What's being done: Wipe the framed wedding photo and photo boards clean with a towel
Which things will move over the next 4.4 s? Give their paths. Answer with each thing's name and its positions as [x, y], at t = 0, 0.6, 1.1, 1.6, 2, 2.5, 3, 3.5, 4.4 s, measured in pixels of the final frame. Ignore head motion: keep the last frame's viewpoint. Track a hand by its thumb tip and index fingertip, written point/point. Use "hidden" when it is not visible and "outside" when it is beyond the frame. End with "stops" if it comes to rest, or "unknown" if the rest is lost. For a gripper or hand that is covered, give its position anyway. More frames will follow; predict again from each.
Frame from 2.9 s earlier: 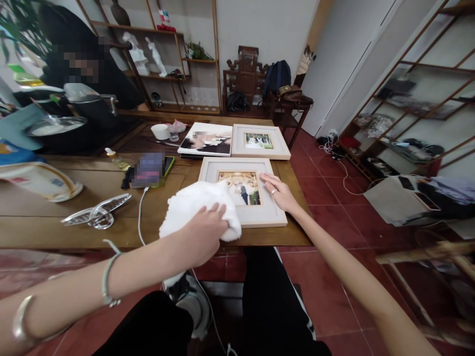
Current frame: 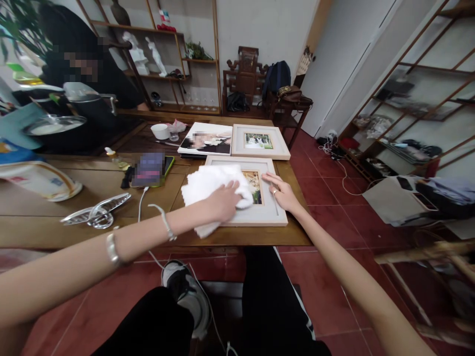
white towel: hidden [246, 200] [189, 197] [249, 163] [228, 161] [196, 176] [206, 189] [201, 207] [220, 205]

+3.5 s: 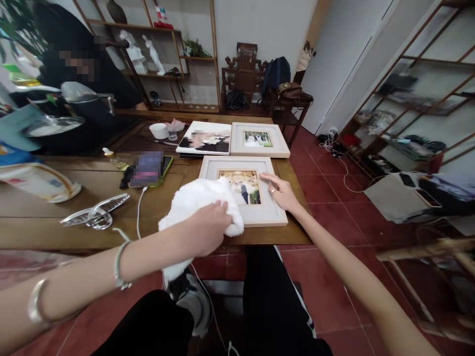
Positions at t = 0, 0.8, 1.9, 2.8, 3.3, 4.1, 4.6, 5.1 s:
white towel: [200, 207] [220, 205] [233, 182] [226, 198] [222, 154] [199, 159] [198, 205] [203, 157]
left hand: [216, 228]/[222, 229] [235, 230]/[243, 225] [243, 193]/[253, 189] [238, 218]/[248, 215] [229, 168]/[239, 163] [210, 169]/[213, 174] [206, 228]/[218, 223] [209, 172]/[217, 167]

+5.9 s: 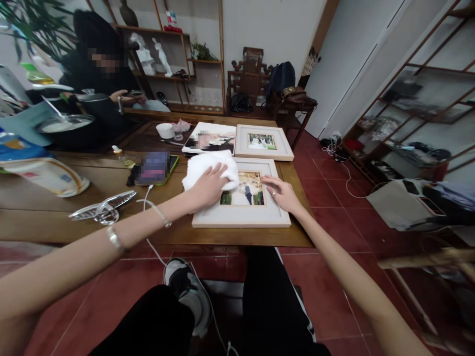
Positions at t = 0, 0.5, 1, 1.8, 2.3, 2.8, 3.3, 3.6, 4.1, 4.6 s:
white towel: [210, 171] [213, 206] [222, 162] [232, 172] [244, 180] [221, 198] [209, 198] [213, 181] [212, 178] [205, 168]
left hand: [218, 188]/[227, 181] [225, 230]/[234, 225] [233, 180]/[237, 175] [244, 192]/[250, 184] [258, 200]/[266, 196] [231, 219]/[240, 220] [220, 222]/[230, 220] [226, 198]/[234, 193] [220, 194]/[230, 194] [211, 182]/[224, 177]
right hand: [269, 187]/[260, 181] [272, 187]/[261, 180] [274, 188]/[261, 180] [273, 188]/[260, 179] [273, 178]/[266, 169] [271, 186]/[265, 171] [264, 190]/[257, 179] [263, 190]/[255, 181] [269, 188]/[258, 179] [274, 191]/[259, 179]

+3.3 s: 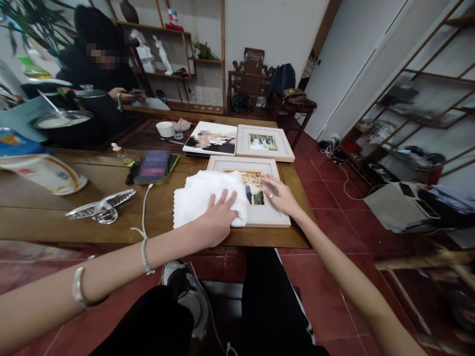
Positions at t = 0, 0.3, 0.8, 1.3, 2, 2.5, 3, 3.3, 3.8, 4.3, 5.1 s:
white towel: [210, 198] [213, 181] [213, 177] [206, 167] [198, 210] [249, 161] [202, 159] [196, 189] [208, 165] [201, 210] [213, 202]
left hand: [220, 222]/[231, 220] [227, 198]/[234, 193] [221, 194]/[231, 195] [212, 182]/[224, 177] [215, 235]/[225, 228] [255, 176]/[262, 175] [212, 169]/[218, 172] [210, 208]/[216, 208] [217, 179]/[223, 175] [212, 230]/[219, 232] [224, 223]/[234, 219]

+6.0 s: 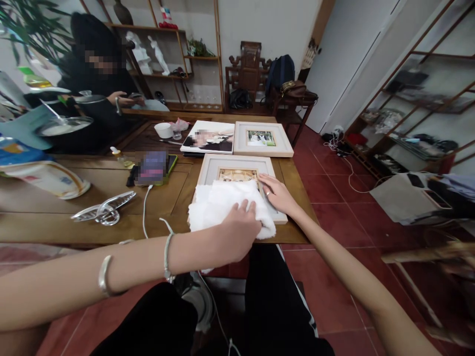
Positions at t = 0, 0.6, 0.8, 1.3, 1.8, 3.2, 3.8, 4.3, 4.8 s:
white towel: [230, 210] [238, 171] [240, 178] [210, 196] [205, 167] [192, 208] [199, 192] [203, 182] [206, 194]
left hand: [244, 240]/[254, 223] [253, 189]/[260, 183] [253, 198]/[263, 195] [224, 215]/[231, 215] [215, 181]/[224, 175] [201, 227]/[212, 231] unknown
right hand: [264, 186]/[255, 178] [266, 178]/[263, 166] [266, 180]/[262, 167] [260, 183]/[260, 170] [259, 188]/[255, 175] stops

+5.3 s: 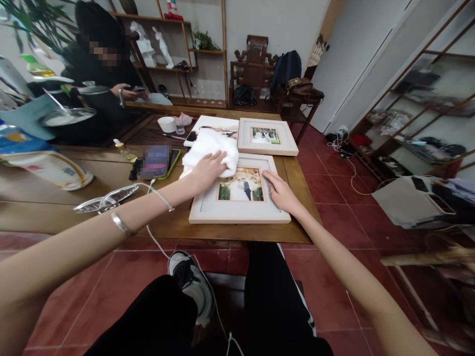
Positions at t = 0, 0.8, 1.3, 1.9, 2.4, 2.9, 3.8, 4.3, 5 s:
white towel: [209, 155] [213, 163] [224, 197] [232, 172] [236, 165] [244, 170] [225, 192] [199, 162] [239, 157]
left hand: [214, 169]/[223, 168] [224, 179]/[230, 174] [237, 218]/[243, 212] [246, 191]/[253, 184] [252, 183]/[257, 175] [255, 187]/[266, 184] [238, 211]/[247, 212] [207, 177]/[214, 172] [248, 170]/[252, 170]
right hand: [269, 185]/[260, 172] [269, 184]/[260, 172] [267, 183]/[260, 172] [268, 182]/[260, 172] [268, 179]/[261, 168] [268, 177]/[264, 163] [265, 179]/[261, 168] stops

